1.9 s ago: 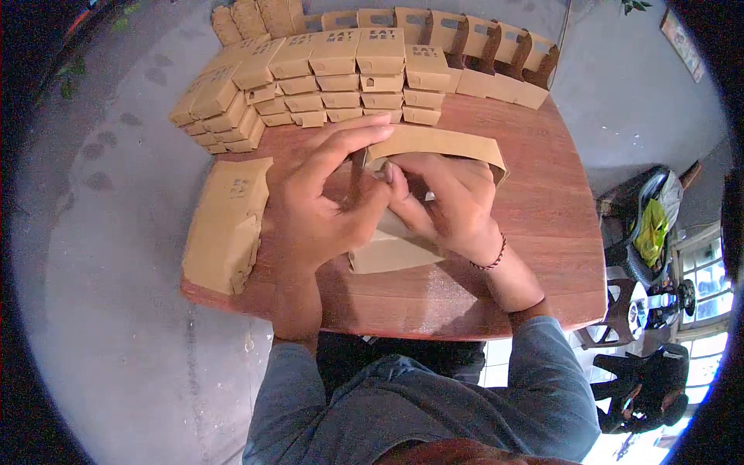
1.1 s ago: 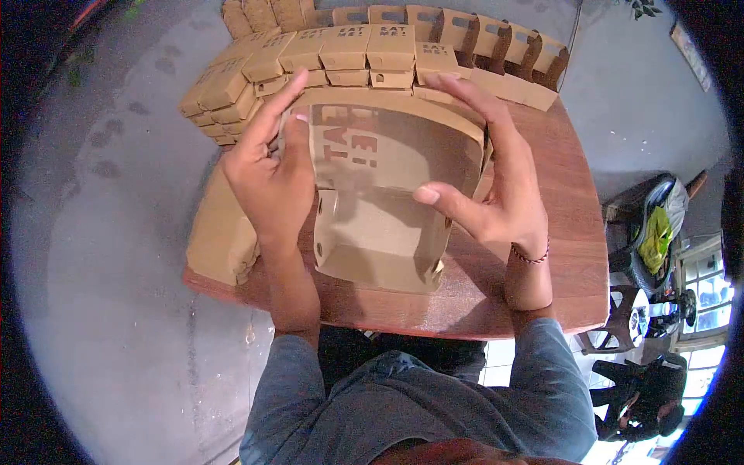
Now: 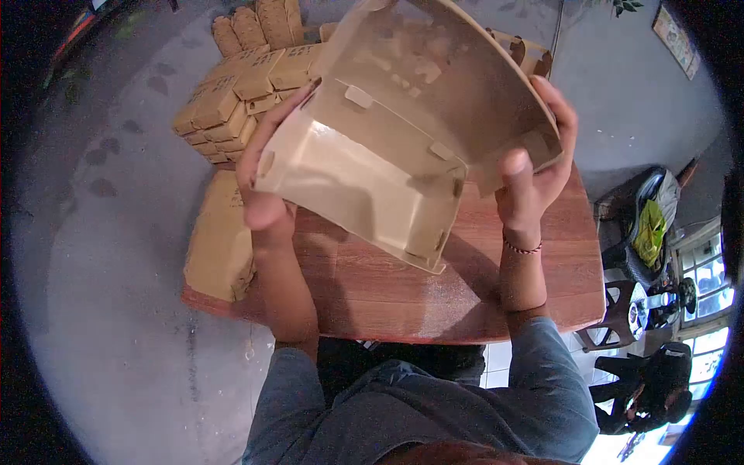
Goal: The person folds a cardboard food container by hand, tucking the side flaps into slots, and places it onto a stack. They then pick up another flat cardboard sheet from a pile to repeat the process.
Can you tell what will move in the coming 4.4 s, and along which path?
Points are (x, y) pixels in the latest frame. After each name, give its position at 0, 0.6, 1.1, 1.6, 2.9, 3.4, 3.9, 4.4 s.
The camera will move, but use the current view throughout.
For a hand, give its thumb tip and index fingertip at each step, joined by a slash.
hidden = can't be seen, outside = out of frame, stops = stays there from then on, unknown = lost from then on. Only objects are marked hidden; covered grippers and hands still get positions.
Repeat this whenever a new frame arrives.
folded cardboard food box: (401, 139) (362, 134) (342, 161) (320, 167) (356, 115) (333, 114) (317, 117) (398, 206)
left hand: (260, 227)/(303, 91) (222, 181)/(268, 98) (234, 172)/(253, 106) (173, 185)/(249, 108) (353, 134)/(286, 75) (298, 116)/(248, 99) (334, 148)/(302, 86) (369, 240)/(401, 161)
right hand: (493, 155)/(539, 80) (404, 228)/(479, 110) (386, 230)/(393, 159) (368, 251)/(359, 193) (391, 183)/(420, 103) (362, 200)/(377, 123) (373, 222)/(375, 129) (420, 225)/(429, 107)

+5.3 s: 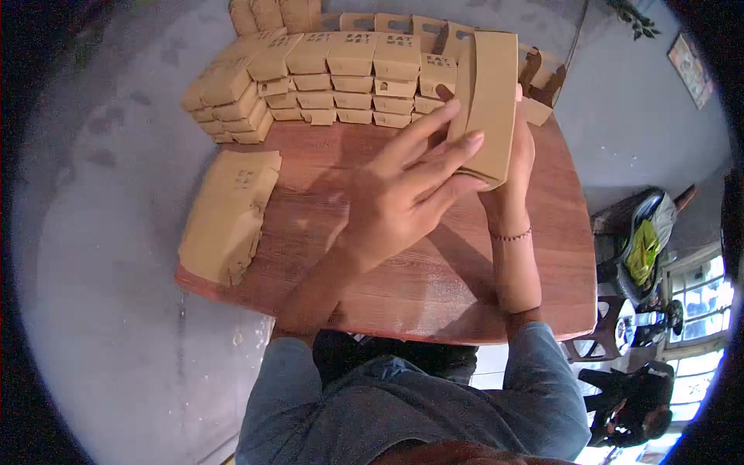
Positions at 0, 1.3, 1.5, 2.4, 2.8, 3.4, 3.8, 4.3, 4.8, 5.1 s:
folded cardboard food box: (486, 107) (442, 61) stops
flat printed cardboard sheet: (229, 216) (229, 216) (229, 216) (229, 216) (229, 216) (229, 216) (222, 216) (214, 216) (331, 121) (413, 208)
left hand: (471, 188)/(482, 138) (331, 203)/(316, 137) (339, 207)/(325, 140) (236, 251)/(229, 223) (231, 283)/(221, 251) (243, 277)/(209, 260) (242, 277)/(211, 259) (241, 274)/(192, 264) (244, 273)/(212, 254) (237, 271)/(213, 253)
right hand: (510, 94)/(486, 86) (446, 50)/(448, 46) (430, 50)/(439, 45) (485, 116)/(489, 103) (371, 231)/(364, 216) (246, 269)/(233, 256) (244, 255)/(236, 243) (235, 256)/(229, 246) (418, 84)/(428, 69) (448, 281)/(437, 258)

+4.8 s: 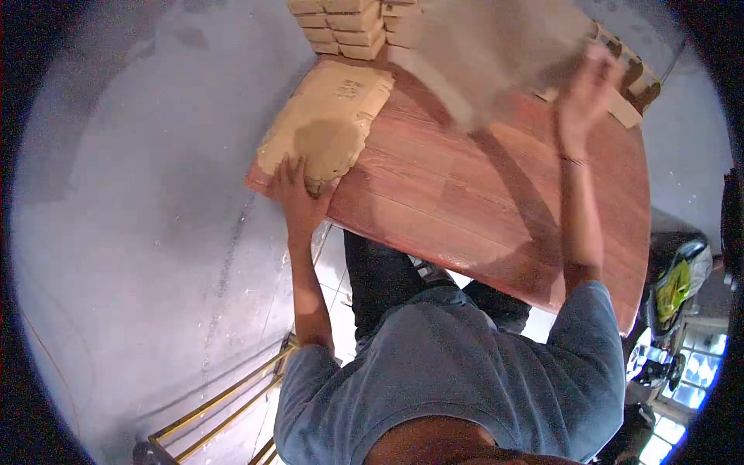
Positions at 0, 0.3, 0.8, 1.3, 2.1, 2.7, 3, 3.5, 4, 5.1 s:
flat printed cardboard sheet: (488, 52) (547, 156) (526, 177) stops
flat printed cardboard sheet: (325, 122) (325, 122) (325, 122) (325, 122) (318, 114) (318, 115) (317, 113) (353, 29) (420, 90) (573, 146)
flat printed cardboard sheet: hidden hidden hidden hidden hidden hidden hidden (335, 110) (421, 173) (379, 166)
left hand: (334, 182)/(303, 157) (327, 179)/(304, 156) (318, 179)/(306, 165) (305, 172)/(299, 166) (304, 171)/(297, 169) (303, 171)/(297, 170) (300, 170)/(283, 165) (314, 173)/(288, 162) (342, 191)/(322, 175) (321, 185)/(308, 163)
right hand: (585, 54)/(591, 45) (554, 234)/(551, 210) (497, 208)/(498, 191) (331, 177)/(318, 152) (339, 173)/(316, 157) (334, 178)/(318, 163) (335, 169)/(326, 158) (427, 15)/(427, 18) (490, 63)/(488, 63) (571, 220)/(571, 204)

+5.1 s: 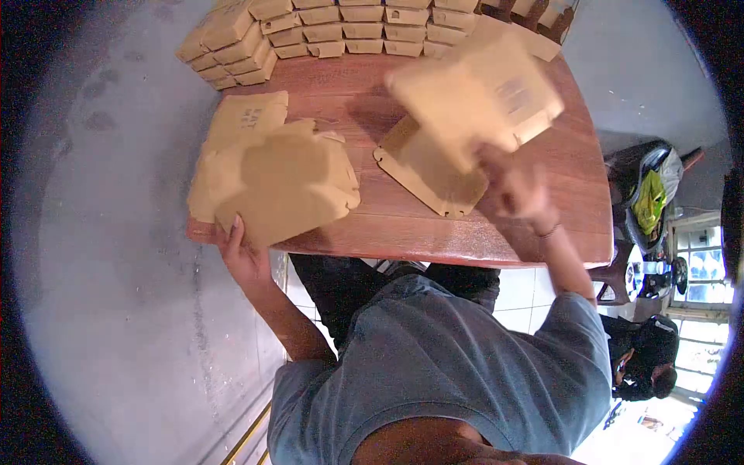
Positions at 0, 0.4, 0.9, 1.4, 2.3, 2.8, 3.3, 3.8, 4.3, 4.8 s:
flat printed cardboard sheet: (477, 95) (452, 141) (444, 152) (444, 152) hidden hidden hidden hidden hidden hidden
flat printed cardboard sheet: (285, 184) (301, 172) (398, 142) (462, 120) (420, 166) stops
flat printed cardboard sheet: (238, 134) (238, 134) (238, 134) (238, 134) (238, 134) (238, 134) (238, 134) (234, 160) (232, 158) (218, 144)
left hand: (238, 221)/(224, 203) (242, 203)/(228, 185) (270, 212)/(267, 178) (244, 212)/(229, 193) (268, 219)/(214, 219) (263, 216)/(213, 222) (263, 217)/(213, 223) (262, 218)/(212, 223) (262, 218)/(213, 225) (263, 219)/(219, 214)
right hand: (498, 173)/(493, 156) (454, 208)/(452, 183) (459, 143)/(452, 132) (504, 174)/(498, 143) (285, 202)/(267, 196) (240, 214)/(227, 199) (247, 208)/(237, 199) (245, 209)/(239, 198) (246, 208)/(239, 205) (208, 182)/(208, 171)

